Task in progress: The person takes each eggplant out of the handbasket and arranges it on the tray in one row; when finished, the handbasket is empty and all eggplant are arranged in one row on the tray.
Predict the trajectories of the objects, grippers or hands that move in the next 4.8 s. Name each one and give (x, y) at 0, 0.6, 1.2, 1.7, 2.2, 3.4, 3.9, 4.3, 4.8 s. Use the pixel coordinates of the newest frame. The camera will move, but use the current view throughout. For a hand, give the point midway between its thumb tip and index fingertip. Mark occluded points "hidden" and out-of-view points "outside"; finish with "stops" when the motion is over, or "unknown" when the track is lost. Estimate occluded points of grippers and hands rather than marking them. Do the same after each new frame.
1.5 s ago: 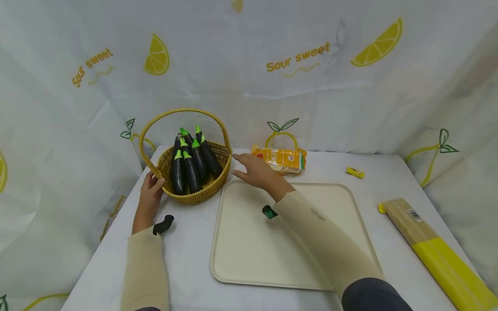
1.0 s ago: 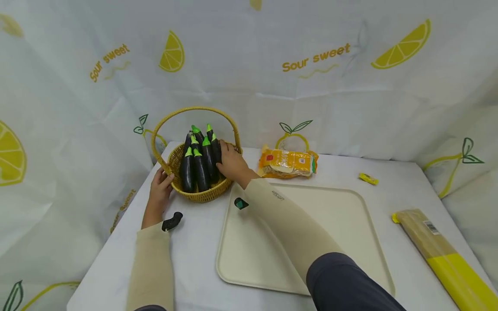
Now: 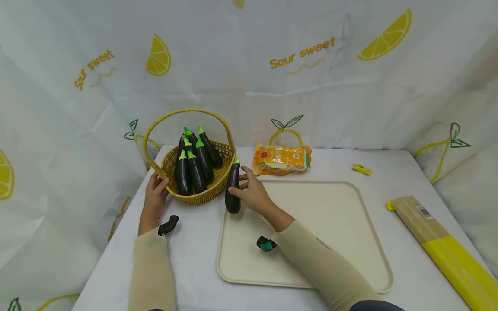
dark eggplant with green stem: (233, 188) (236, 206) (240, 213) stops
dark eggplant with green stem: (196, 174) (196, 174) (196, 174) (193, 170) (199, 167) (251, 206) (250, 206) (258, 209) (255, 211)
right hand: (240, 177) (241, 193) (222, 170) (201, 169) (204, 160) (255, 196) (256, 196) (260, 188) (256, 194)

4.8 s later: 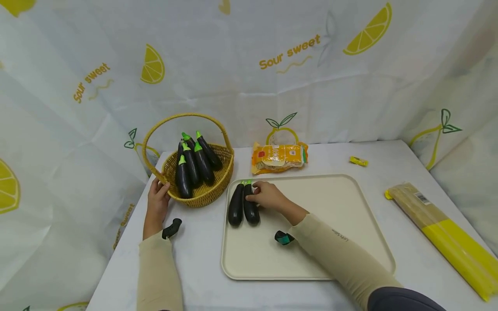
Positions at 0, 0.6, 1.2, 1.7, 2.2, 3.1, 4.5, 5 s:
dark eggplant with green stem: (204, 165) (204, 165) (202, 161) (201, 158) (223, 169) (262, 199) (255, 197) (255, 197)
right hand: (255, 192) (235, 172) (209, 160) (206, 153) (229, 161) (269, 191) (200, 168) (189, 174)

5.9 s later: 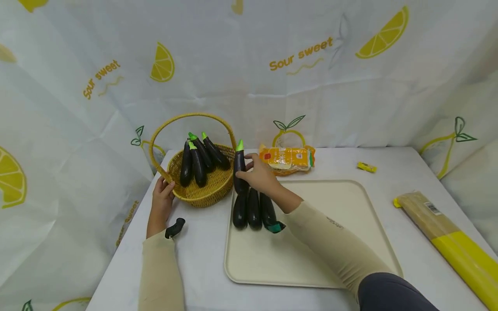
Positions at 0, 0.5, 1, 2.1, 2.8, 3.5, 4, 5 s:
dark eggplant with green stem: (240, 170) (279, 193) (282, 210) (287, 210) stops
dark eggplant with green stem: (198, 166) (198, 166) (198, 166) (197, 163) (214, 161) (302, 184) (302, 209) (293, 201)
right hand: (245, 164) (284, 185) (288, 197) (204, 164) (220, 159) (307, 182) (305, 204) (282, 176)

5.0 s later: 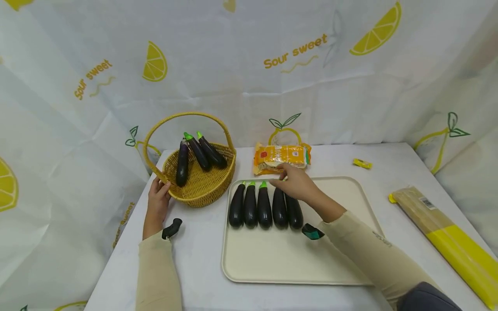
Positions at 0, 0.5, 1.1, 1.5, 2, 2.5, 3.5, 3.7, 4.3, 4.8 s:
dark eggplant with green stem: (212, 153) (208, 149) (205, 148) (205, 146) (215, 159) (274, 173) (307, 206) (308, 205) (313, 197) (313, 197)
right hand: (278, 174) (217, 154) (219, 151) (215, 150) (222, 157) (281, 174) (316, 201) (317, 197) (271, 170) (214, 157)

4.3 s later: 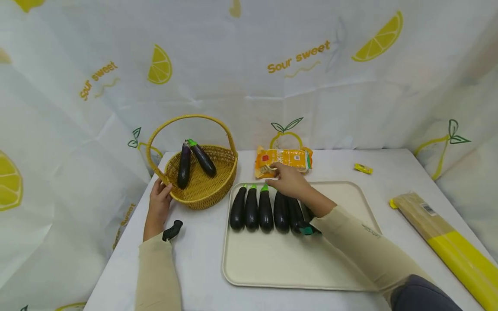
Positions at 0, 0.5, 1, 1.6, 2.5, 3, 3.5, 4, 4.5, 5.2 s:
dark eggplant with green stem: (204, 160) (203, 160) (201, 156) (209, 156) (303, 180) (333, 208) (325, 208) stops
right hand: (273, 173) (215, 159) (211, 157) (216, 155) (310, 181) (340, 206) (331, 205) (317, 180) (212, 161) (188, 172)

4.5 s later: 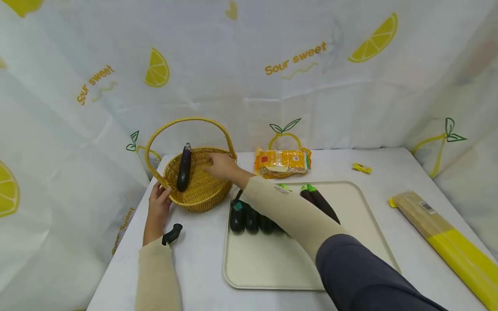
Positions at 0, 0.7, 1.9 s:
dark purple eggplant with grey stem: (184, 168) (180, 178) hidden
right hand: (211, 164) (187, 175) unknown

